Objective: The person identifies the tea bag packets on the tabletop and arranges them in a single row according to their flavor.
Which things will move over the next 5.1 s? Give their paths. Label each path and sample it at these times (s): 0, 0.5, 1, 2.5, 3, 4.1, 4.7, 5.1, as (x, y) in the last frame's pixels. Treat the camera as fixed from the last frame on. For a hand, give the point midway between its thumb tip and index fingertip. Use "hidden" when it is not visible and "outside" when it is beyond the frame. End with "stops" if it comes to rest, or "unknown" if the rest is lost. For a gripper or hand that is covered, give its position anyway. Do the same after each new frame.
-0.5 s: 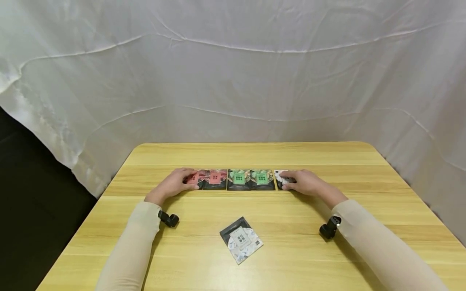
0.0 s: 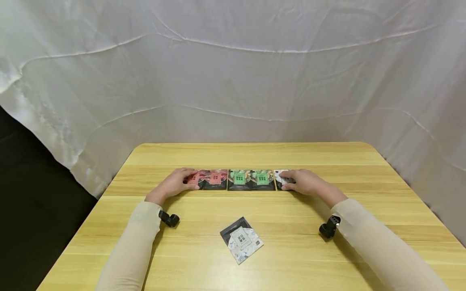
white and black tea packet: (242, 240) (242, 240) (242, 240) (242, 240) (241, 240) (242, 232) (252, 225) (257, 223)
right hand: (281, 180) (282, 177) (275, 186) (237, 231) (231, 246) (233, 235) (248, 233) (252, 226)

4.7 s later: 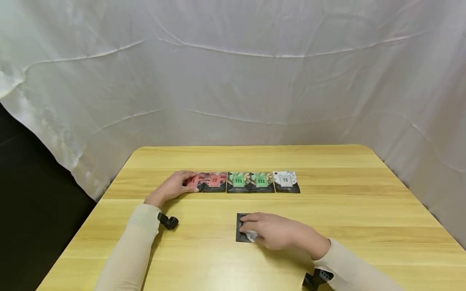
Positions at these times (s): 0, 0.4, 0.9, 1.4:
white and black tea packet: (252, 228) (256, 226) (258, 226) (277, 227)
right hand: (248, 234) (252, 227) (256, 229) (266, 225)

